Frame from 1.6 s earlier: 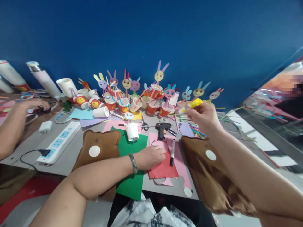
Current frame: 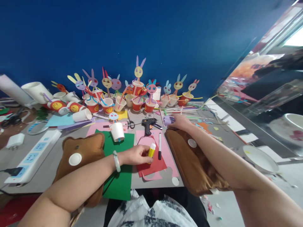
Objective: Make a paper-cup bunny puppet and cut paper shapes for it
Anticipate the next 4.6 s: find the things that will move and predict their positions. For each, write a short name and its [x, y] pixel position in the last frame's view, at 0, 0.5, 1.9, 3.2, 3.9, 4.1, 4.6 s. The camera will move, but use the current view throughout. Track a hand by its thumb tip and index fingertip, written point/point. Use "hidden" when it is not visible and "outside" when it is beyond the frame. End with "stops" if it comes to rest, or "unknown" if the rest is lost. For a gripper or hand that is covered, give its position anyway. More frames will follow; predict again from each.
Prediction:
yellow glue stick: [151, 151] [152, 151] [151, 154] [151, 156] stops
light purple paper piece: [169, 120] [184, 110] [176, 121] [176, 121] hidden hidden hidden
left hand: [156, 162]/[151, 159] [157, 162]/[152, 159] [152, 164]/[148, 159] [152, 167]/[148, 162] stops
right hand: [169, 125]/[170, 118] [183, 112]/[183, 111] [130, 126]/[127, 124] [153, 124]/[152, 124] [158, 122]/[158, 122] [159, 128]/[162, 126] [165, 122]/[165, 119]

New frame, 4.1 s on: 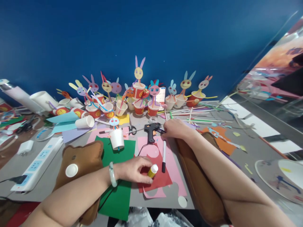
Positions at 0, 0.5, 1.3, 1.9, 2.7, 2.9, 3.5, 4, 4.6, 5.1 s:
light purple paper piece: hidden hidden hidden hidden [184, 120] [191, 115] [183, 116] stops
right hand: [163, 135]/[167, 132] [169, 127]/[170, 124] [171, 121]/[166, 117] [175, 129]/[176, 121] [188, 127]/[185, 119] [193, 119]/[189, 114] [189, 117]/[187, 110] [184, 123]/[184, 123] [192, 112]/[194, 114] [190, 115]/[190, 116]

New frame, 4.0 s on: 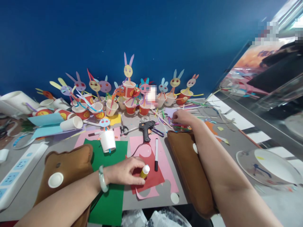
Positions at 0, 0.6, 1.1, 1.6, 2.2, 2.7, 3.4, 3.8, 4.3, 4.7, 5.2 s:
yellow glue stick: [144, 172] [145, 171] [144, 172] [144, 171] [145, 172] [144, 173] [143, 176] stops
light purple paper piece: [170, 112] [170, 112] [170, 112] [172, 112] [155, 106] [132, 134] [139, 141] [141, 138] [142, 138] [143, 138] [141, 142]
right hand: [175, 120]/[174, 121] [181, 109]/[183, 111] [180, 112]/[180, 113] [180, 115]/[179, 115] [167, 112]/[167, 114] [148, 133]/[149, 136] [145, 146]/[146, 149] [147, 146]/[147, 147] [149, 142]/[149, 143] [149, 140]/[147, 141] [148, 143]/[145, 137]

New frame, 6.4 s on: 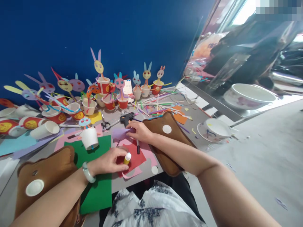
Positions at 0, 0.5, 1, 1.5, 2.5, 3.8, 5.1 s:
yellow glue stick: [127, 159] [126, 161] [126, 160] [125, 160] [124, 160] [122, 162] [121, 150]
small purple paper oval: hidden hidden hidden [184, 127] [167, 139] [162, 136] [174, 187]
left hand: [129, 167]/[126, 165] [129, 168]/[125, 165] [129, 168]/[124, 165] [130, 169]/[125, 165] [128, 168]/[124, 165] [127, 169]/[122, 165] [129, 161]/[129, 157]

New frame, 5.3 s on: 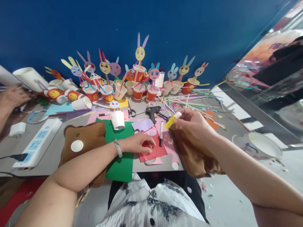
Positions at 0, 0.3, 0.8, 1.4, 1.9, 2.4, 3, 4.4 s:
yellow glue stick: [172, 120] [176, 129] [204, 128] [240, 127] [216, 127] [218, 132] stops
small white paper circle: [175, 166] [175, 166] [175, 166] [175, 166] [175, 166] [175, 166] [176, 166] [156, 143]
left hand: [152, 152]/[155, 148] [150, 150]/[153, 149] [150, 148]/[151, 149] [151, 148]/[152, 150] [152, 147]/[153, 149] [152, 147]/[153, 149] [152, 147]/[153, 149] [157, 145]/[153, 146]

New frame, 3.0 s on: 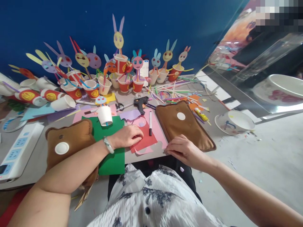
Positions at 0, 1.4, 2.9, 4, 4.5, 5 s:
small white paper circle: [166, 151] [144, 133] [139, 116] [132, 111] [130, 114] [130, 114]
right hand: [168, 151]/[165, 152] [146, 136]/[144, 135] [139, 115]/[143, 118] [132, 110]/[136, 112] [132, 114]/[134, 116] [132, 113]/[135, 116]

